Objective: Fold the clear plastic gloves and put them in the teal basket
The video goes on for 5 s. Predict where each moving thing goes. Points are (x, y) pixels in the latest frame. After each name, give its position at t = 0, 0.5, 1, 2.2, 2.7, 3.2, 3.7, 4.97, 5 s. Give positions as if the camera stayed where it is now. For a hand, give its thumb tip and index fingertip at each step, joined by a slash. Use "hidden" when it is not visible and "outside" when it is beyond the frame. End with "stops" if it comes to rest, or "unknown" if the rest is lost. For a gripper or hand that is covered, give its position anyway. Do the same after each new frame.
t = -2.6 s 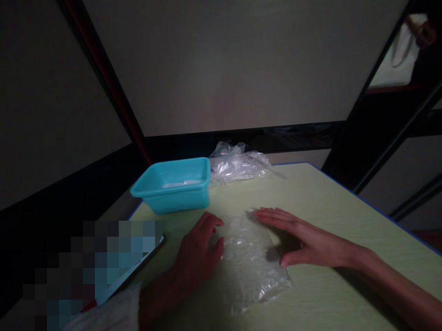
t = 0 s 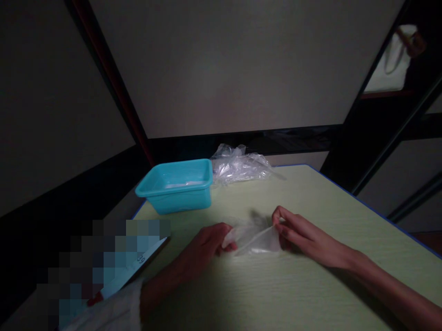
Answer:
clear plastic glove: (254, 238) (248, 234) (246, 233) (247, 233) (241, 233) (252, 234) stops
left hand: (230, 226)/(234, 244) (229, 237)/(227, 221) (223, 230)/(220, 218) (218, 245)/(217, 215) (216, 241)/(217, 214) (259, 253)/(255, 225) (255, 250)/(247, 224) (245, 251)/(232, 220) (245, 251)/(233, 220)
right hand: (274, 225)/(278, 232) (265, 231)/(265, 216) (267, 229)/(269, 218) (271, 226)/(269, 217) (248, 247)/(246, 219) (250, 247)/(245, 220) (250, 248)/(246, 219) (263, 254)/(260, 217) (264, 253)/(259, 217)

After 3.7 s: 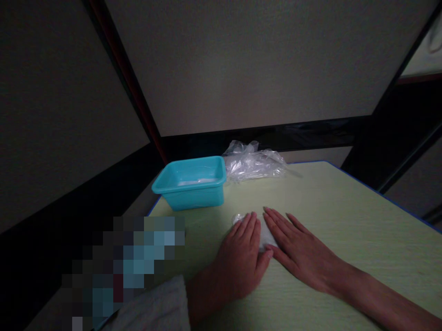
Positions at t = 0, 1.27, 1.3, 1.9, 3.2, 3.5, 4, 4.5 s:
clear plastic glove: (263, 234) (265, 233) (265, 233) (264, 236) (252, 227) (252, 227) (252, 227) (261, 236)
left hand: (271, 250)/(262, 223) (259, 249)/(246, 218) (260, 250)/(246, 217) (245, 250)/(253, 223) (270, 296)/(276, 251) (271, 302)/(279, 254) (275, 308)/(283, 259) outside/(295, 276)
right hand: (265, 247)/(260, 217) (279, 254)/(274, 215) (281, 253)/(274, 215) (297, 223)/(282, 213) (299, 259)/(284, 271) (298, 260)/(286, 272) (298, 260)/(284, 272) (294, 252)/(270, 255)

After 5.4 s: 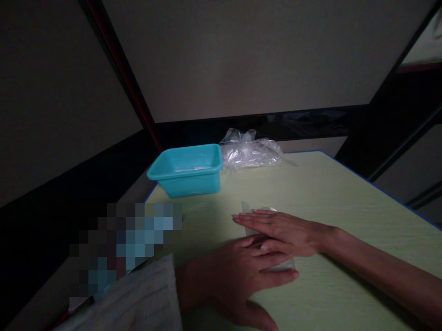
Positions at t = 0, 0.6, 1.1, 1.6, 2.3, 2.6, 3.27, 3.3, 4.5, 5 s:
left hand: outside/(298, 275) outside/(297, 275) outside/(299, 274) outside/(298, 275) outside/(301, 278) outside/(305, 282) (254, 267)/(265, 254) (249, 257)/(259, 250) (267, 280)/(260, 260) (260, 262)/(260, 262)
right hand: (258, 250)/(234, 222) (250, 227)/(233, 205) (254, 203)/(238, 197) (263, 246)/(241, 221) (258, 232)/(240, 211) (257, 232)/(240, 211) (288, 239)/(287, 244) (290, 245)/(293, 254) (296, 268)/(303, 280) (290, 279)/(293, 274)

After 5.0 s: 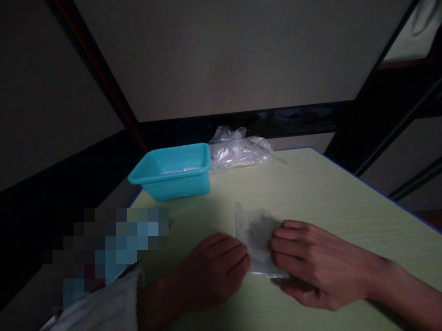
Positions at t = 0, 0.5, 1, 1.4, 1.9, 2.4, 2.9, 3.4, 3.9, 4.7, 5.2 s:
clear plastic glove: (258, 243) (254, 236) (252, 228) (252, 227) (250, 230) (250, 230) (246, 229) (247, 230) (249, 230) stops
left hand: (248, 267)/(250, 265) (243, 267)/(253, 261) (235, 240)/(236, 219) (232, 239)/(228, 211) (229, 238)/(222, 202) (221, 226)/(220, 205) (223, 223)/(222, 208) (224, 227)/(230, 213) (245, 273)/(256, 237) (248, 284)/(255, 239) (243, 273)/(243, 213)
right hand: (280, 282)/(282, 276) (278, 259)/(279, 268) (261, 222)/(274, 229) (256, 221)/(267, 225) (257, 218)/(257, 214) (262, 211)/(260, 211) (245, 283)/(229, 231) (253, 280)/(233, 226) (266, 282)/(243, 222) (272, 276)/(248, 221) (268, 246)/(265, 243)

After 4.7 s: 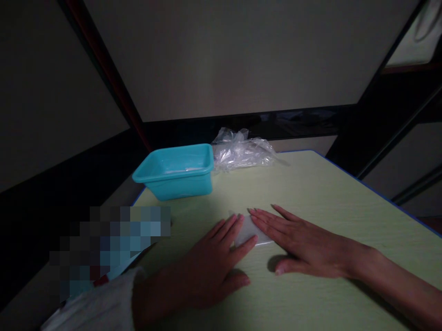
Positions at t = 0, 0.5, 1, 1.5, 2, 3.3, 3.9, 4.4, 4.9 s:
clear plastic glove: (253, 230) (252, 230) (251, 229) (250, 231) (253, 233) (249, 228) (254, 222) (252, 239) (256, 256)
left hand: (249, 284)/(256, 240) (244, 273)/(245, 214) (241, 262)/(242, 213) (237, 253)/(246, 232) (234, 234)/(237, 245) (244, 234)/(242, 238) (243, 232)/(232, 207) (246, 242)/(251, 237) (255, 265)/(264, 251)
right hand: (273, 276)/(249, 221) (270, 246)/(266, 243) (266, 239)/(266, 244) (270, 241)/(260, 242) (271, 223)/(276, 233) (256, 234)/(242, 210) (261, 226)/(248, 201) (258, 242)/(241, 217) (263, 258)/(239, 236)

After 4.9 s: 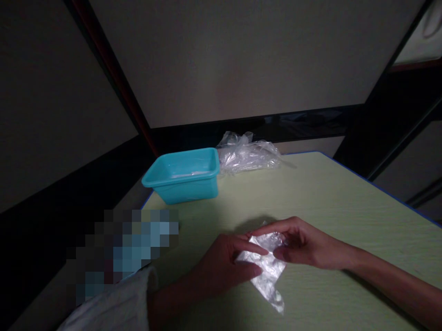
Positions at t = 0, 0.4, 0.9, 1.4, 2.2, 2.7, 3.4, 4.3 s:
clear plastic glove: (265, 261) (266, 261) (249, 230) (249, 228) (251, 228) (252, 225) (258, 242) (260, 201)
left hand: (264, 270)/(273, 256) (261, 274)/(271, 249) (250, 241)/(245, 211) (249, 242)/(244, 209) (254, 244)/(241, 207) (248, 237)/(230, 198) (224, 217)/(220, 202) (193, 188)/(193, 184)
right hand: (273, 263)/(247, 240) (271, 259)/(248, 235) (269, 245)/(251, 201) (258, 260)/(241, 223) (256, 252)/(241, 221) (259, 252)/(243, 225) (261, 258)/(246, 240) (259, 211)/(254, 199)

